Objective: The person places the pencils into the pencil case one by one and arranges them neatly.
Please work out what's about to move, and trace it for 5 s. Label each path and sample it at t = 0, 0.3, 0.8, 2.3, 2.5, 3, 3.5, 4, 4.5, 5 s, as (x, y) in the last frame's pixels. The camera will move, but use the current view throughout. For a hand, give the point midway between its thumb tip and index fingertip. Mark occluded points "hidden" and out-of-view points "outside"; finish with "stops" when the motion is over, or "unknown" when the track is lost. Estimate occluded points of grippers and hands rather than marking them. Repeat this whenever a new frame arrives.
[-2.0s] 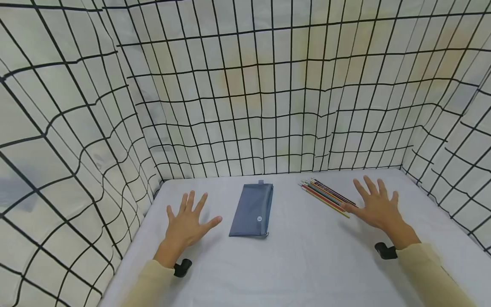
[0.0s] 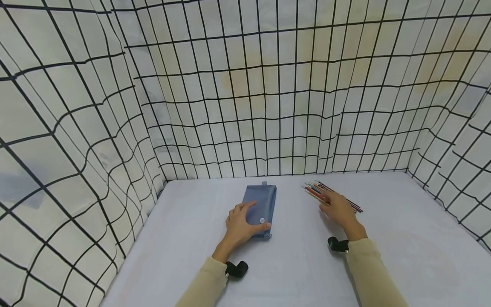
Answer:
tan pencil: (328, 205) (328, 207) (327, 211) (321, 209) (321, 208) (312, 211) (300, 214) (291, 214) (283, 216) (276, 214)
right hand: (310, 200) (312, 202) (313, 207) (310, 202) (309, 201) (301, 202) (289, 206) (281, 207) (273, 207) (266, 206)

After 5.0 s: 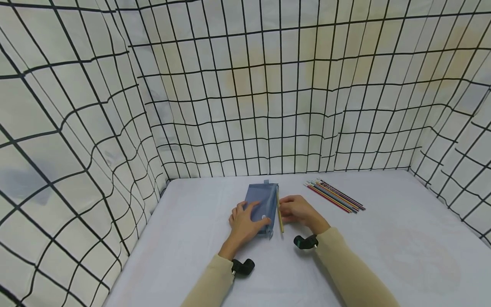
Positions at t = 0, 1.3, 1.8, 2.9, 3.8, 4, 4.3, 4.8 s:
right hand: (269, 205) (262, 200) (261, 202) (299, 191) (312, 192) (313, 194) (314, 195) (315, 199)

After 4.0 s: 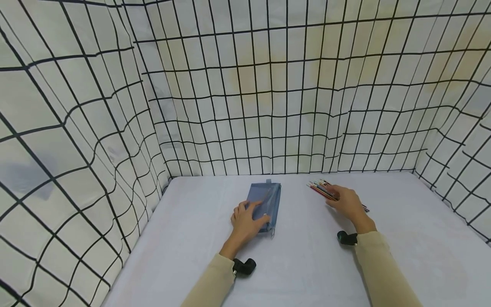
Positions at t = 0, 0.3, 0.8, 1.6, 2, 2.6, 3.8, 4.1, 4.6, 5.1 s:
red pencil: (331, 200) (331, 200) (330, 201) (330, 203) (329, 200) (322, 199) (303, 205) (295, 208) (286, 213) (281, 212)
right hand: (316, 194) (317, 195) (318, 199) (318, 198) (316, 195) (312, 193) (293, 198) (285, 201) (276, 205) (272, 205)

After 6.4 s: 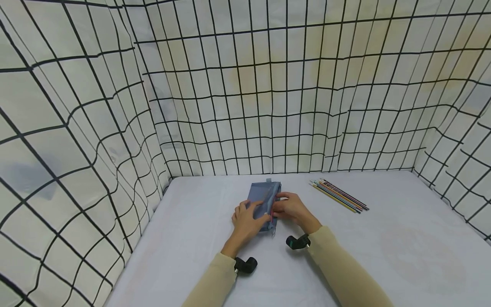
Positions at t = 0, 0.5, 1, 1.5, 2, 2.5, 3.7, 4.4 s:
right hand: (265, 200) (269, 201) (285, 196) (299, 190) (311, 188) (316, 189) (319, 195) (319, 197)

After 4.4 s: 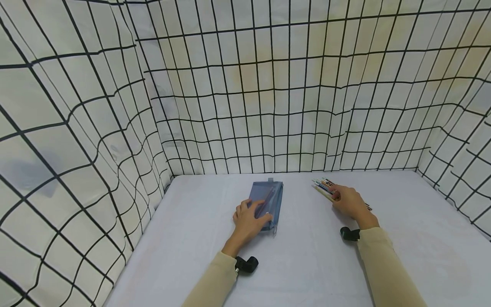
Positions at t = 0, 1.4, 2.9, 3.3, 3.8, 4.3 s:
yellow pencil: (335, 202) (319, 198) (297, 207) (288, 211) (283, 211) (280, 209)
right hand: (321, 197) (308, 192) (285, 199) (278, 204) (273, 202) (271, 199)

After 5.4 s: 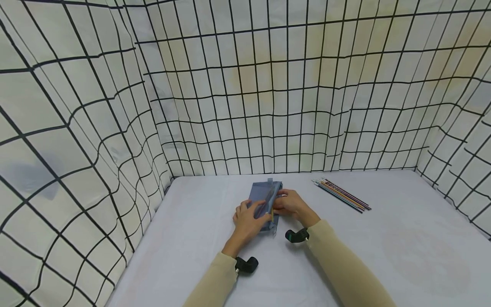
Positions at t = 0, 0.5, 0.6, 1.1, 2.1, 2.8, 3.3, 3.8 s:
right hand: (265, 198) (264, 199) (266, 198) (276, 197) (311, 186) (319, 190) (323, 193) (323, 196)

